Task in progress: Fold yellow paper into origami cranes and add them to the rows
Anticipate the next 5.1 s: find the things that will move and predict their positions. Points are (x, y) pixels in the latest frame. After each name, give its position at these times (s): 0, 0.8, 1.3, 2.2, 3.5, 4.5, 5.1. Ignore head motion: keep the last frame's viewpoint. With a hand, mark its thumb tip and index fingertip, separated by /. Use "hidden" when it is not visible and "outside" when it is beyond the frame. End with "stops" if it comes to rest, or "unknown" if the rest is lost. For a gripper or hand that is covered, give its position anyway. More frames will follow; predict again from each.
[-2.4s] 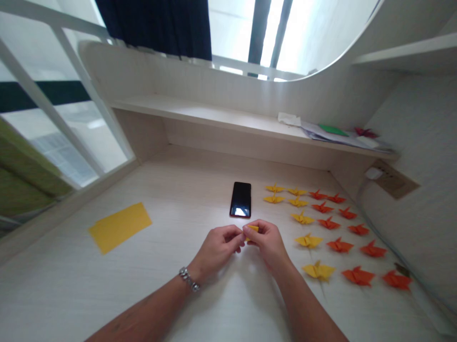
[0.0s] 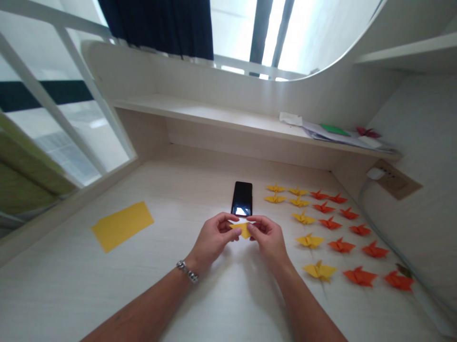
partly folded yellow origami paper: (243, 230) (240, 228) (241, 228) (241, 231) (240, 235) (242, 241) (243, 245)

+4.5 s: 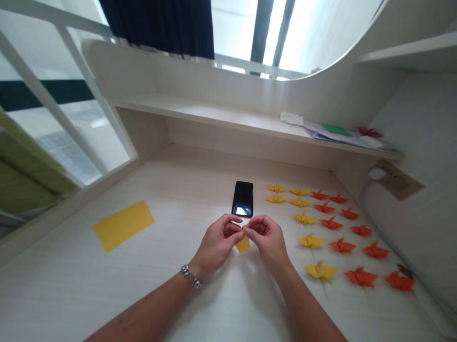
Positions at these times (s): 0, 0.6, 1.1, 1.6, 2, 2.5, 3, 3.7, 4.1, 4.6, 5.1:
partly folded yellow origami paper: (243, 241) (245, 245) (240, 240) (240, 241) (241, 234) (245, 226) (244, 230) (250, 242) (250, 241) (250, 238) (248, 231)
left hand: (246, 233)/(243, 223) (248, 235)/(245, 225) (243, 230)/(237, 221) (243, 229)/(243, 232) (244, 226)/(245, 227) (249, 235)/(247, 231) (249, 240)/(247, 236) (256, 245)/(252, 247) (256, 246)/(251, 248) (255, 243)/(251, 245) (248, 233)/(247, 234)
right hand: (245, 230)/(250, 226) (246, 229)/(253, 228) (240, 231)/(242, 227) (239, 234)/(242, 237) (242, 233)/(244, 237) (247, 226)/(247, 231) (245, 230)/(246, 233) (250, 229)/(251, 233) stops

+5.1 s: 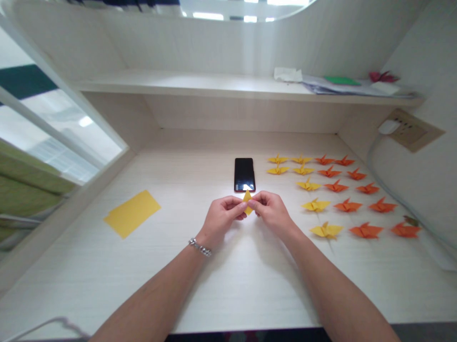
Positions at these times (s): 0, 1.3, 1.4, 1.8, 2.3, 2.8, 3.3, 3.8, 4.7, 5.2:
partly folded yellow origami paper: (248, 203) (246, 194) (246, 194) (246, 194) (246, 195) (247, 197) (246, 197) (247, 196) (245, 203) (243, 196)
left hand: (248, 205)/(248, 206) (243, 199)/(243, 189) (243, 199)/(243, 189) (245, 201)/(243, 189) (246, 202)/(244, 190) (247, 204)/(245, 193) (247, 204)/(246, 194) (246, 205)/(242, 195) stops
right hand: (247, 202)/(251, 206) (252, 198)/(248, 187) (252, 198)/(249, 186) (252, 198)/(249, 188) (252, 197)/(249, 190) (252, 198)/(250, 191) (247, 201)/(250, 199) (248, 205)/(249, 202) (246, 205)/(253, 199) (246, 202)/(244, 197)

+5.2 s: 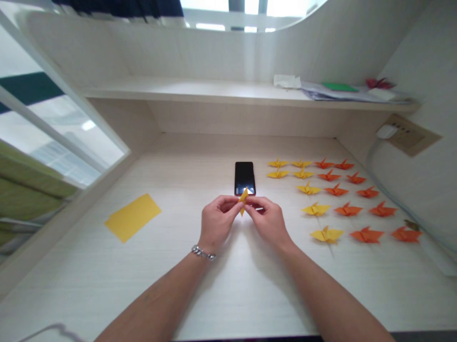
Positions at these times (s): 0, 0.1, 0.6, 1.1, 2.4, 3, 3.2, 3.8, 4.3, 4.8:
partly folded yellow origami paper: (243, 200) (245, 198) (248, 203) (246, 201) (240, 203) (241, 207) (244, 206) (244, 205) (245, 209) (246, 216)
left hand: (243, 205)/(240, 199) (246, 207)/(246, 201) (245, 206)/(243, 199) (245, 206)/(242, 202) (243, 204)/(243, 203) (242, 204)/(241, 202) (240, 202)/(243, 201) (244, 206)/(243, 198) (245, 209)/(244, 205) (248, 212)/(247, 209)
right hand: (247, 206)/(245, 201) (245, 206)/(243, 198) (250, 202)/(248, 192) (250, 202)/(249, 198) (241, 211)/(246, 208) (247, 206)/(249, 209) (249, 203)/(248, 203) (248, 206)/(245, 198) (248, 207)/(247, 204) (249, 213)/(247, 210)

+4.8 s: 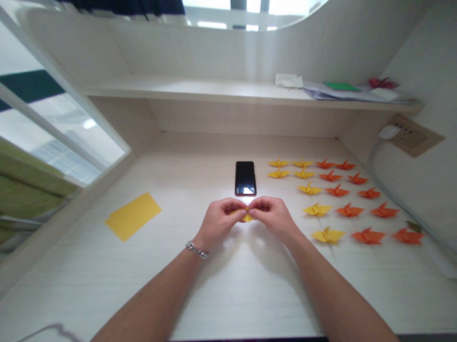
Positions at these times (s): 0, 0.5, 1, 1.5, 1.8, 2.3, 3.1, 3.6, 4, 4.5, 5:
partly folded yellow origami paper: (247, 216) (249, 217) (249, 216) (248, 215) (247, 217) (248, 217) (245, 202) (246, 212) (246, 215) (248, 216) (246, 213)
right hand: (250, 213)/(248, 210) (252, 214)/(249, 210) (250, 209)/(250, 207) (250, 210)/(249, 207) (248, 212)/(248, 208) (250, 212)/(252, 205) (250, 201)/(246, 198) (248, 208)/(246, 205) stops

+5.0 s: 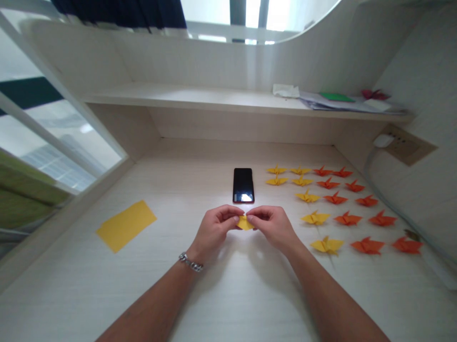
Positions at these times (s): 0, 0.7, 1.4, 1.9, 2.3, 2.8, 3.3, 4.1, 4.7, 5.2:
partly folded yellow origami paper: (244, 223) (244, 227) (244, 227) (243, 228) (243, 221) (245, 218) (246, 213) (244, 214) (245, 223) (249, 225)
left hand: (244, 218)/(244, 215) (245, 220)/(242, 217) (244, 220)/(242, 213) (242, 220)/(239, 212) (233, 205)/(231, 198) (248, 218)/(247, 216) (246, 218)/(246, 215) (244, 216)/(243, 211) (246, 222)/(246, 219) (245, 223)/(246, 222)
right hand: (249, 219)/(245, 217) (245, 219)/(245, 224) (247, 220)/(249, 226) (246, 221)/(247, 229) (248, 218)/(248, 223) (247, 216)/(248, 211) (248, 215)/(250, 203) (249, 215)/(247, 211) (248, 222)/(245, 220) (249, 221)/(246, 219)

